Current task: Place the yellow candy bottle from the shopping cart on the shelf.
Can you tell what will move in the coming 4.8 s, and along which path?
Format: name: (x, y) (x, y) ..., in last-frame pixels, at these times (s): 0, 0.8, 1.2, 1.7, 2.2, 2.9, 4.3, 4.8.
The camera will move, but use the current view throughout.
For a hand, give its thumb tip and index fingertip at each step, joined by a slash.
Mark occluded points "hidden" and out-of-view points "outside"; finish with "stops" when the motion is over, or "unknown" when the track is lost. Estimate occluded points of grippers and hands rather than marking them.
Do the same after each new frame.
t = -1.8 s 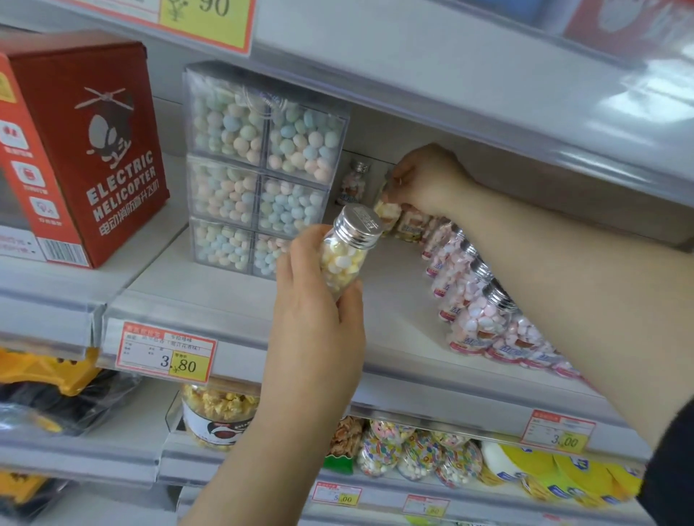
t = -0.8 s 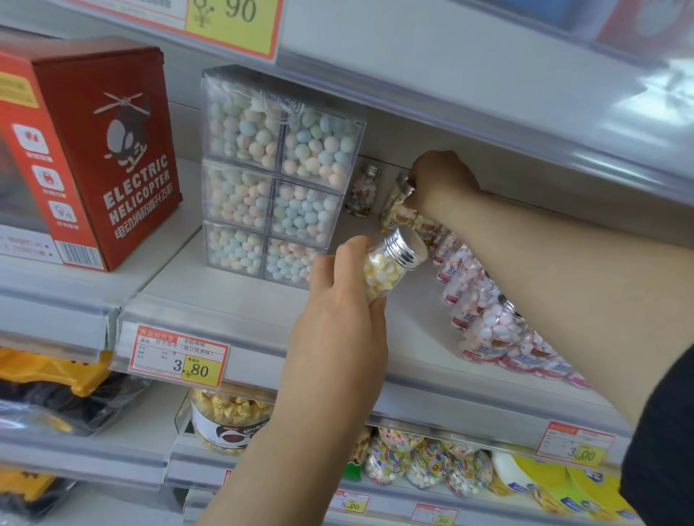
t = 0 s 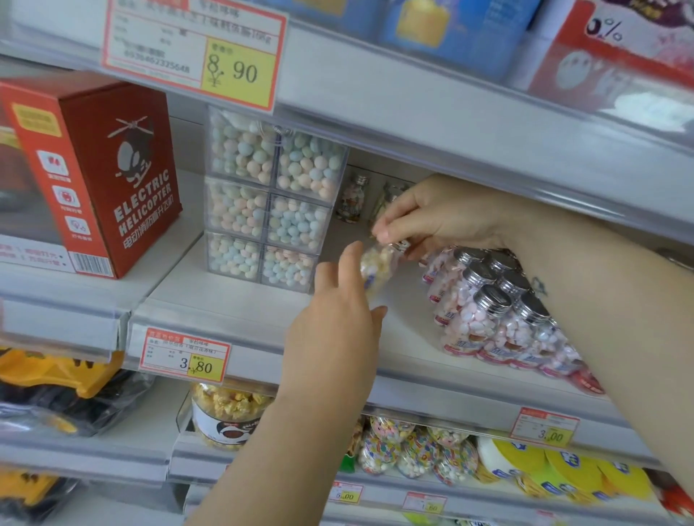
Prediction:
yellow candy bottle: (381, 264) (410, 237) (412, 235) (403, 263) stops
left hand: (383, 298)/(357, 241) (359, 321)/(348, 337) (359, 323)/(347, 339) (285, 414)/(302, 389) outside outside outside outside
right hand: (378, 244)/(373, 244) (420, 225)/(419, 210) (432, 220)/(433, 208) (331, 370)/(317, 348) outside outside outside outside

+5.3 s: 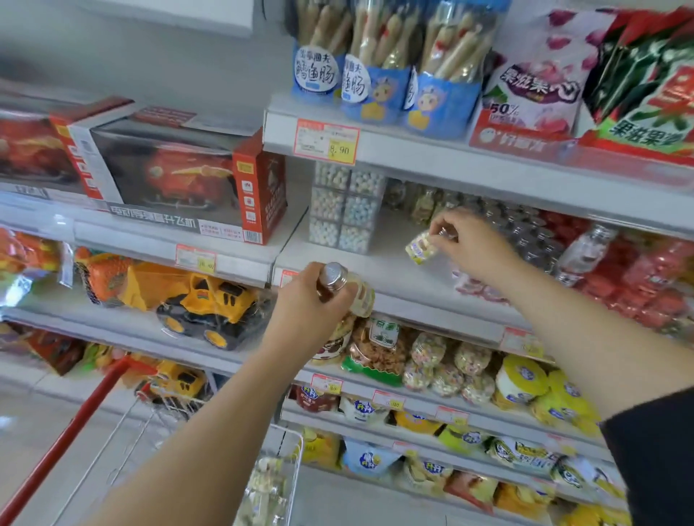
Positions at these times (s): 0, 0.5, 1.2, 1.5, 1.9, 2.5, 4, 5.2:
yellow candy bottle: (426, 245) (442, 231) hidden hidden hidden hidden hidden hidden
yellow candy bottle: (349, 290) (374, 259) (394, 253) (410, 255) (438, 238) (442, 241) hidden hidden
yellow candy bottle: hidden hidden hidden hidden hidden hidden (232, 524) (248, 419)
left hand: (353, 283)/(337, 290) (382, 252)/(365, 263) (405, 252)/(393, 233) (407, 252)/(394, 231) (384, 291)/(385, 272) (384, 292)/(386, 273) outside (211, 463)/(209, 452)
right hand: (431, 241)/(430, 239) (449, 226)/(441, 219) (401, 268)/(383, 234) (404, 267)/(397, 237) (438, 238)/(441, 219) (447, 238)/(455, 224) outside (276, 419)/(275, 424)

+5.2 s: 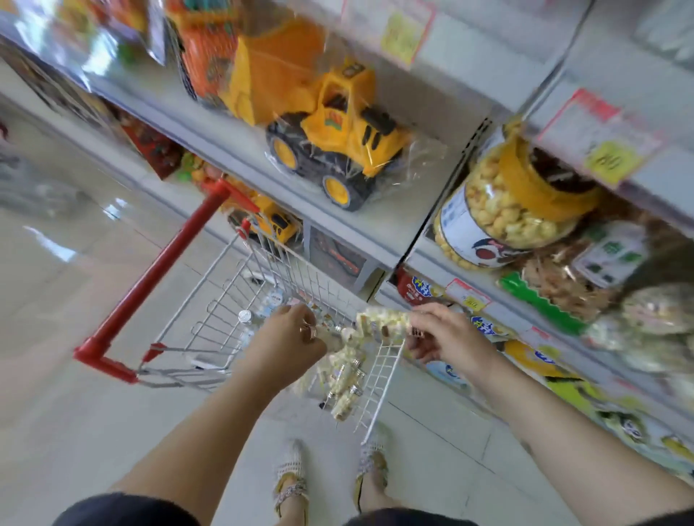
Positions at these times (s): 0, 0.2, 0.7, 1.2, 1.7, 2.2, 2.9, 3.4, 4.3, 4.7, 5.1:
yellow candy bottle: (387, 323) (511, 323) outside outside outside outside outside hidden hidden hidden hidden
yellow candy bottle: (321, 336) (375, 301) outside outside outside outside outside outside outside outside outside
left hand: (319, 343)/(316, 328) (379, 315)/(378, 293) outside outside outside outside outside outside outside (444, 275)/(452, 266) (283, 377)/(292, 368)
right hand: (409, 326)/(405, 331) (520, 298)/(512, 303) outside outside outside outside outside outside outside (535, 336)/(530, 321) (350, 387)/(351, 382)

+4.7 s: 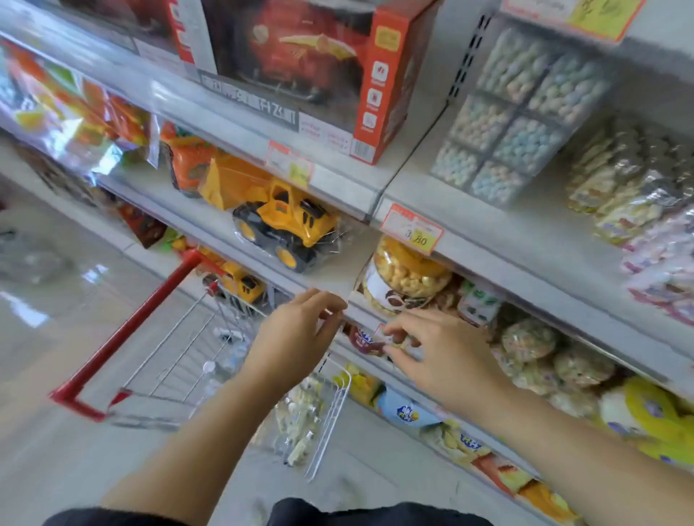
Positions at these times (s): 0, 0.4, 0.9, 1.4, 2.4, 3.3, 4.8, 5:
yellow candy bottle: hidden hidden hidden (301, 401) (307, 393) (457, 299) (632, 235) (632, 235)
yellow candy bottle: hidden hidden hidden hidden (282, 420) (405, 286) (514, 186) (516, 188)
yellow candy bottle: hidden hidden hidden hidden (282, 439) hidden (495, 216) (499, 215)
left hand: (336, 314)/(344, 308) (234, 414)/(243, 406) (256, 424)/(256, 412) (288, 413)/(270, 421) (290, 421)/(278, 424) (417, 278)/(392, 280) (525, 156)/(485, 179) (528, 155)/(489, 176)
right hand: (387, 350)/(386, 341) (296, 424)/(298, 420) (305, 426)/(295, 425) (308, 408)/(306, 385) (305, 397)/(308, 383) (422, 318)/(442, 285) (542, 261)/(559, 249) (549, 256)/(568, 244)

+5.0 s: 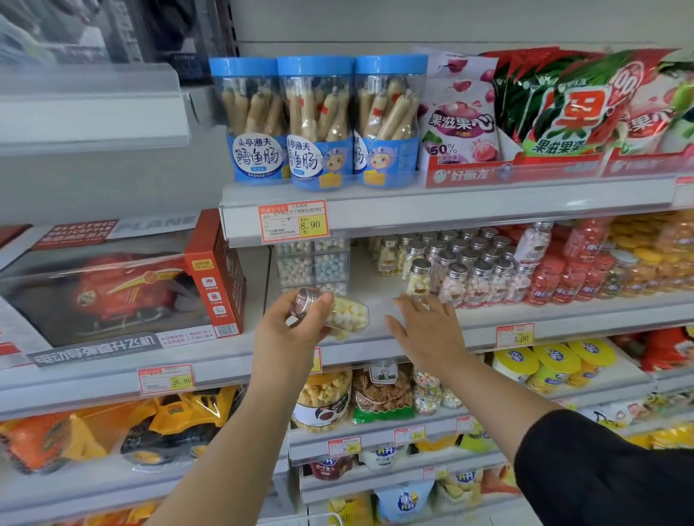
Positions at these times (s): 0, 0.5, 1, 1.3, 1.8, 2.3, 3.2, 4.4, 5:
yellow candy bottle: (336, 311) (345, 309) (354, 300) (387, 291) (383, 297) (395, 290) (398, 274) (390, 261) (390, 261)
yellow candy bottle: (338, 332) (347, 328) (345, 306) (344, 296) (339, 300) (339, 303) (338, 302) (365, 295) (384, 290)
left hand: (328, 296)/(319, 309) (338, 294)/(331, 300) (367, 290)/(356, 285) (341, 299)/(354, 278) (331, 304)/(347, 287) (329, 300)/(345, 285) (329, 301)/(344, 284) (365, 295)/(364, 271) (400, 307)/(370, 285)
right hand: (391, 318)/(397, 300) (397, 309)/(398, 293) (343, 315)/(350, 289) (374, 308)/(387, 296) (364, 292)/(380, 267) (400, 286)/(381, 269) (371, 315)/(372, 306) (402, 317)/(406, 301) (404, 332)/(402, 315)

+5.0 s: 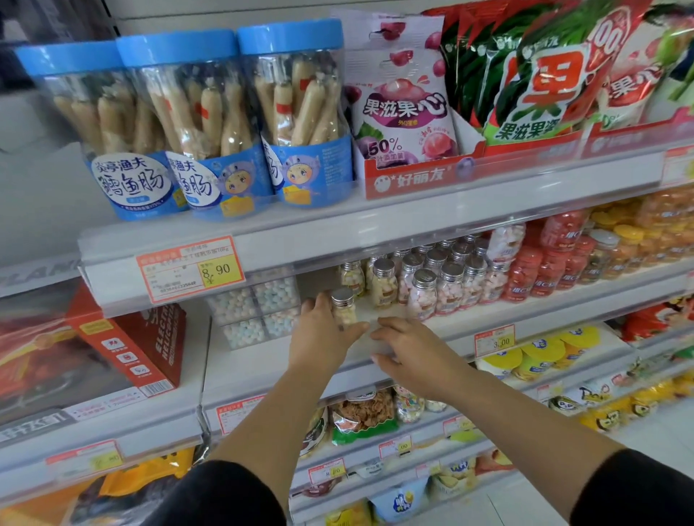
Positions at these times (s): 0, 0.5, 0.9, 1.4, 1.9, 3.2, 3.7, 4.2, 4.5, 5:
yellow candy bottle: (345, 309) (356, 295) (355, 294) (357, 290) stops
yellow candy bottle: hidden hidden hidden hidden hidden outside outside outside outside (289, 432)
yellow candy bottle: hidden hidden hidden hidden hidden outside outside outside outside (396, 359)
left hand: (366, 325)/(331, 300) (375, 315)/(340, 300) (361, 314)/(342, 299) (363, 311)/(338, 293) (300, 458)/(301, 440) outside outside outside outside (281, 431)/(285, 421)
right hand: (373, 354)/(370, 331) (379, 358)/(372, 331) (372, 351)/(373, 313) (370, 354)/(368, 316) (334, 492)/(322, 486) outside outside outside outside (397, 370)/(397, 349)

